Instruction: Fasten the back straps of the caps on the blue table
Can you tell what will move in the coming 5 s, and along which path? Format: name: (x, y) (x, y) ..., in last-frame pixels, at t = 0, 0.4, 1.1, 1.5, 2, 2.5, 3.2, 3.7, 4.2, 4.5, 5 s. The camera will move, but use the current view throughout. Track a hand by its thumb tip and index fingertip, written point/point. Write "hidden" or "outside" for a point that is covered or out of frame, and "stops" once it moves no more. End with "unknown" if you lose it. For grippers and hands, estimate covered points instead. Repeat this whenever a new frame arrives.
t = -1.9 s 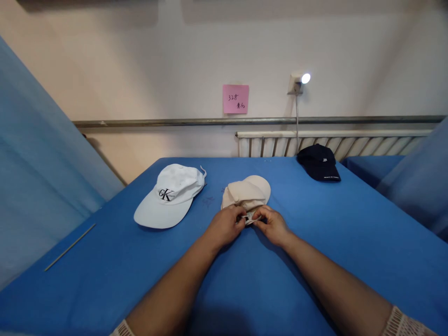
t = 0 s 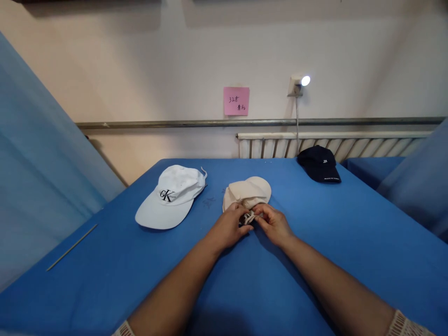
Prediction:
left hand: (252, 229)/(254, 214) (250, 219)/(254, 214) (250, 215)/(250, 214) (251, 214)/(249, 215) (253, 216)/(249, 218) (249, 214)/(246, 218) (249, 216)/(247, 219) (247, 215)/(245, 218) (249, 214)/(245, 216) (251, 215)/(247, 217) (250, 214)/(249, 213)

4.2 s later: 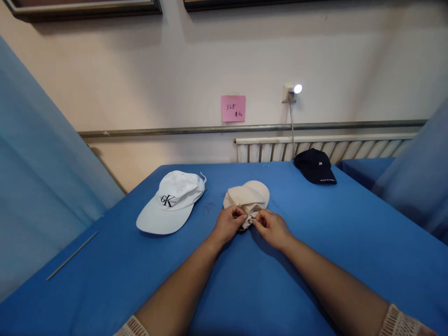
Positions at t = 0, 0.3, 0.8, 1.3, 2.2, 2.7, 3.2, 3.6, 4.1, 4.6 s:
left hand: (249, 216)/(245, 218) (250, 217)/(247, 219) (250, 217)/(249, 215) (252, 218)/(247, 214) (246, 217)/(244, 211) (248, 221)/(249, 214) (242, 212)/(242, 211) (246, 216)/(247, 213) (253, 223)/(254, 215) (246, 219)/(247, 219)
right hand: (255, 221)/(258, 225) (258, 216)/(260, 221) (257, 219)/(256, 214) (256, 217)/(254, 212) (258, 214)/(256, 215) (261, 217)/(258, 217) (259, 219)/(255, 219) (257, 218)/(254, 213) (262, 215)/(261, 216) (264, 214)/(264, 208)

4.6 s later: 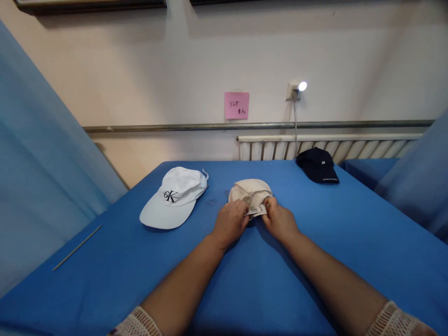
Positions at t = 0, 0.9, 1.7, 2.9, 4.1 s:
beige baseball cap: (251, 195) (251, 194) (253, 198) (254, 205) (255, 204)
left hand: (247, 216)/(248, 215) (241, 212)/(241, 208) (243, 212)/(243, 208) (246, 207)/(244, 210) (236, 205)/(240, 204)
right hand: (264, 212)/(265, 206) (266, 211)/(261, 203) (275, 211)/(269, 208) (266, 203)/(269, 209) (272, 199)/(276, 208)

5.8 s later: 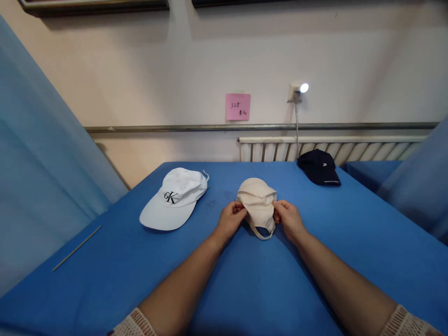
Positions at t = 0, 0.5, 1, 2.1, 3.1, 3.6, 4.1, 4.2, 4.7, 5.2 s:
beige baseball cap: (257, 204) (254, 207) (249, 205) (250, 205) (243, 204) (253, 217) (247, 216) (247, 217) (247, 208) (251, 204)
left hand: (250, 210)/(246, 209) (240, 202)/(237, 206) (234, 198)/(231, 204) (240, 200)/(241, 198) (231, 191)/(233, 190) (241, 189)/(240, 192) (230, 186)/(230, 185) (233, 188)/(230, 186) (234, 178)/(232, 175) (242, 172)/(245, 169)
right hand: (273, 201)/(277, 213) (273, 201)/(274, 212) (264, 213)/(260, 206) (271, 203)/(271, 203) (279, 197)/(277, 196) (273, 201)/(270, 200) (263, 209)/(260, 210) (262, 210)/(260, 210) (271, 201)/(268, 202) (271, 204)/(271, 201)

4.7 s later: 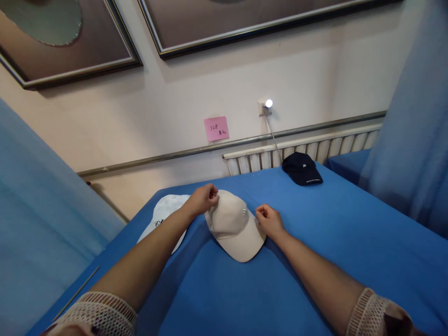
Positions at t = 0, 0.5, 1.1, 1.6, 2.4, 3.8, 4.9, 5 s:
beige baseball cap: (234, 224) (238, 220) (247, 211) (240, 207) (243, 253) (240, 263) (239, 222) (238, 222)
left hand: (218, 199)/(217, 196) (226, 191)/(228, 187) (224, 195)/(226, 192) (224, 184)/(230, 180) (232, 213)/(238, 210) (227, 223)/(231, 221) (226, 192)/(229, 190) (223, 194)/(226, 189)
right hand: (257, 213)/(255, 214) (261, 215)/(260, 212) (271, 201)/(269, 199) (267, 200)/(266, 196) (253, 226)/(249, 224) (258, 219)/(255, 218) (258, 229)/(263, 224) (258, 232)/(263, 227)

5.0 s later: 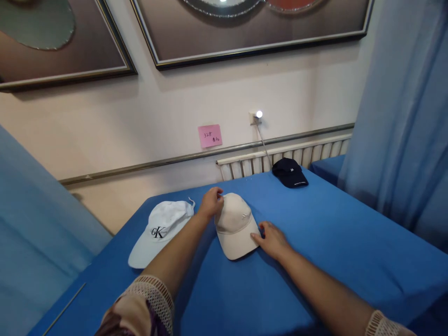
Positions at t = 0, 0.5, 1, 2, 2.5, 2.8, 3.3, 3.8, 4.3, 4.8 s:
beige baseball cap: (236, 225) (236, 225) (245, 226) (248, 226) (246, 226) (246, 226) (244, 226) stops
left hand: (221, 199)/(223, 194) (220, 237)/(220, 235) (234, 242)/(230, 234) (233, 222)/(234, 220) unknown
right hand: (255, 233)/(259, 228) (257, 234)/(259, 227) (258, 242)/(266, 227) (261, 241)/(267, 230) (261, 241)/(266, 229) (262, 241)/(266, 229) (261, 241)/(266, 229) (261, 241)/(265, 229) (260, 240)/(264, 230) (265, 237)/(270, 228)

